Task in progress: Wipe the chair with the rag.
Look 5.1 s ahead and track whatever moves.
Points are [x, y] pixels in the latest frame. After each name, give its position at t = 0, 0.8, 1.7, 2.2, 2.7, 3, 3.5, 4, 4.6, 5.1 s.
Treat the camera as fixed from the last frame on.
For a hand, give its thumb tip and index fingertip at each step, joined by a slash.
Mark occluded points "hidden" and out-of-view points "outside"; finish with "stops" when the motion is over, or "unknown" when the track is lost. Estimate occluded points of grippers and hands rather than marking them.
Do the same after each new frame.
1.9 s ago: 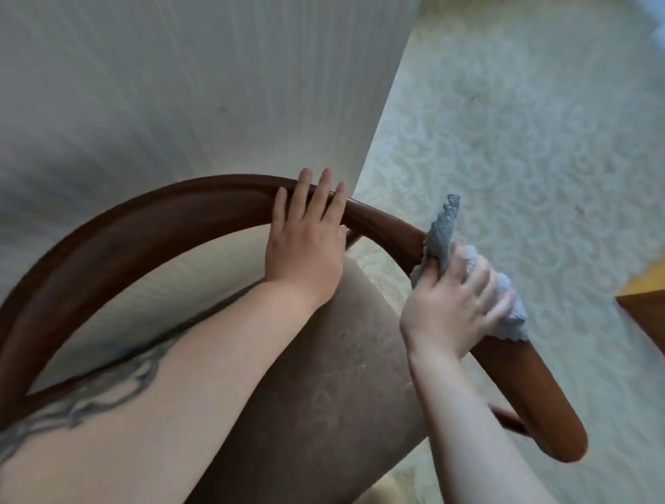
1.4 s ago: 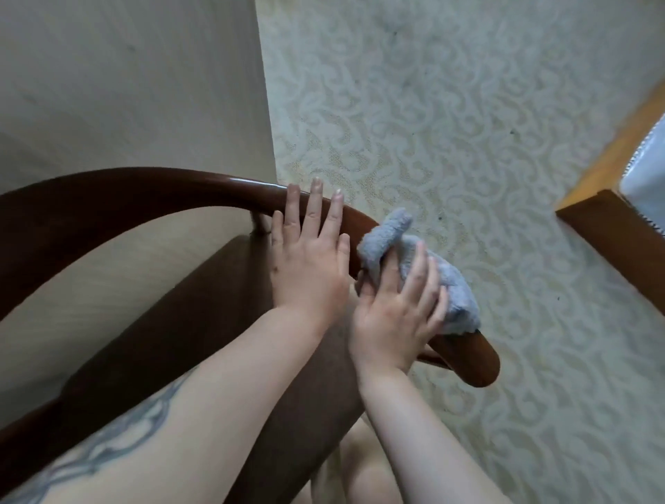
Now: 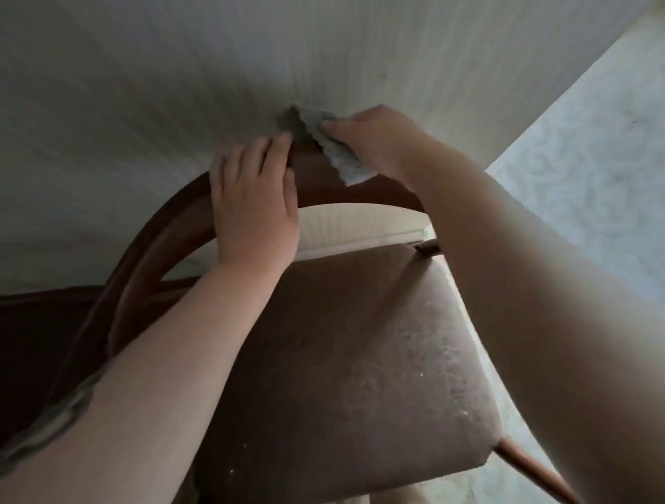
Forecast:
gray cleaning rag: [330, 143] [411, 191] [122, 349] [324, 392] [272, 456] [262, 429] [213, 461] [205, 410] [187, 460] [236, 322]
left hand: [283, 170]/[280, 135] [170, 227]/[158, 204] [96, 365]/[81, 338] [200, 471]/[143, 448] outside/[215, 492] outside/[207, 492] outside/[211, 500] [239, 502]/[206, 498] [212, 490]/[178, 490] [219, 427]/[191, 415]
right hand: [328, 118]/[344, 147] [389, 220]/[402, 201] [140, 363]/[125, 352] [331, 421]/[312, 392] outside/[274, 499] [243, 494]/[246, 453] [251, 490]/[222, 478] [227, 434]/[199, 420] [211, 469]/[189, 469] [243, 353]/[231, 327]

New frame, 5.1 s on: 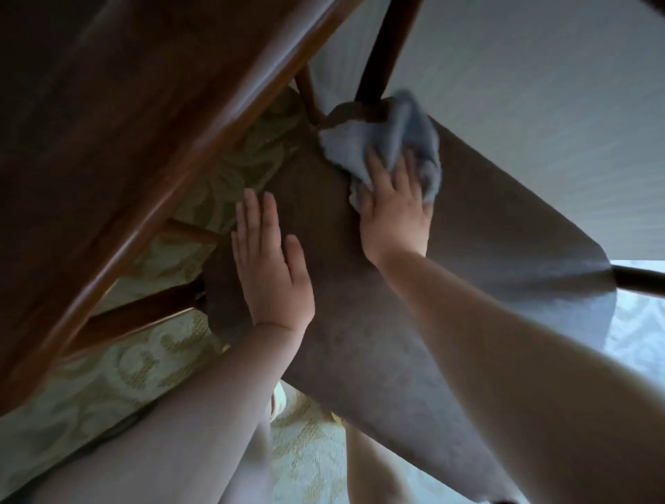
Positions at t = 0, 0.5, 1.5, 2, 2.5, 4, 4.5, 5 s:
gray cleaning rag: [387, 151] [399, 157] [417, 153] [569, 243] [548, 274] [507, 434] [519, 488] [548, 401]
left hand: [285, 235]/[265, 194] [295, 231]/[260, 196] [398, 228]/[381, 176] [467, 231]/[456, 182] [505, 268]/[499, 224] [490, 377]/[503, 329] [496, 376]/[507, 328] [489, 364]/[506, 320]
right hand: [362, 189]/[371, 152] [336, 187]/[351, 149] [418, 176]/[422, 133] [517, 236]/[549, 222] [488, 276]/[515, 253] [457, 429]/[490, 414] outside/[499, 495] [511, 398]/[541, 396]

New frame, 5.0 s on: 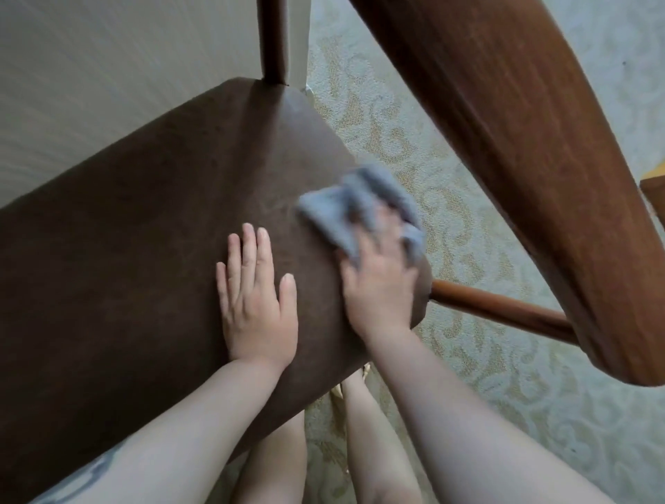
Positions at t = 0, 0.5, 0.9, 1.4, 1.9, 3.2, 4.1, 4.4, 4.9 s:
gray cleaning rag: [364, 213] [349, 211] [273, 174] [73, 233] [202, 202] [117, 453] [389, 270] [375, 257] [254, 133]
left hand: [284, 272]/[255, 228] [216, 245]/[180, 204] [132, 274]/[77, 248] [73, 315]/[12, 296] [115, 334]/[67, 305] outside [235, 379]/[191, 346] [282, 341]/[245, 302] [118, 352]/[63, 337]
right hand: [345, 248]/[359, 214] [297, 245]/[313, 203] [220, 221]/[226, 173] [112, 274]/[72, 243] [222, 232]/[203, 203] [158, 495]/[120, 490] [361, 299]/[378, 260] [364, 288]/[365, 244] [212, 166]/[228, 119]

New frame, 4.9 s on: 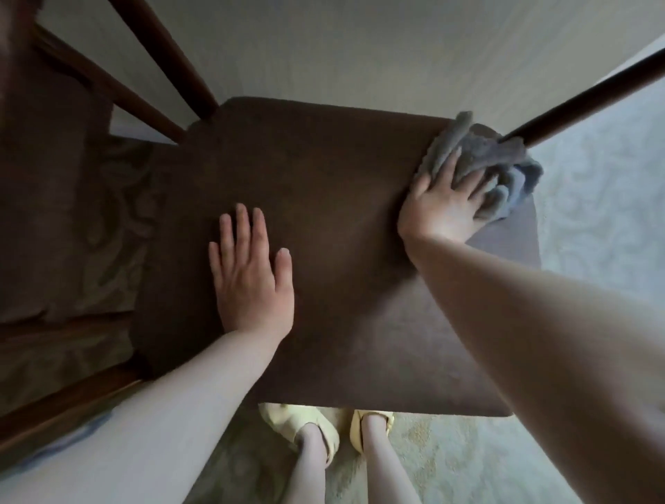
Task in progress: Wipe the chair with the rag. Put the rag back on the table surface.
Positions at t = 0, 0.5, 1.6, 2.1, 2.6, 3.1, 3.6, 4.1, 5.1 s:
gray cleaning rag: [483, 168] [352, 151] [447, 290] [644, 48] hidden hidden hidden hidden hidden
left hand: [279, 243]/[252, 204] [191, 260]/[152, 233] [282, 281]/[256, 220] unknown
right hand: [433, 169]/[466, 148] [293, 177]/[309, 143] [416, 325]/[409, 306] unknown

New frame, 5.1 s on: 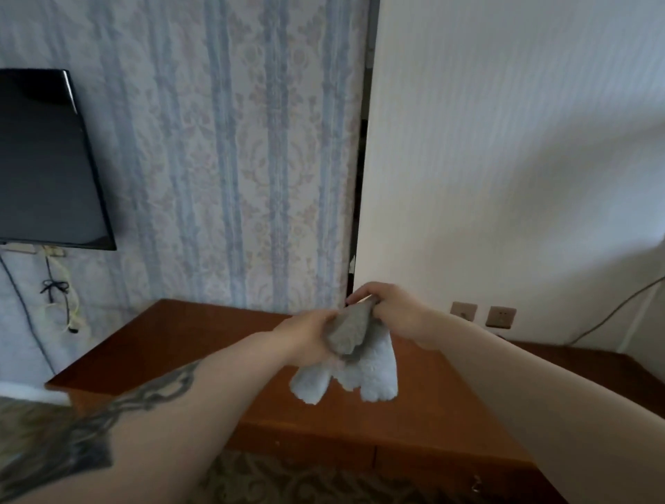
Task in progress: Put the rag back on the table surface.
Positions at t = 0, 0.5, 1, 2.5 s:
gray cleaning rag: [355, 353] [290, 301] [262, 293] [183, 297]
left hand: [347, 362]/[350, 336] [260, 280]/[259, 277] [259, 261]/[269, 268] [123, 297]/[131, 294]
right hand: [384, 308]/[353, 307] [319, 288]/[301, 290] [268, 294]/[267, 288] [178, 283]/[175, 284]

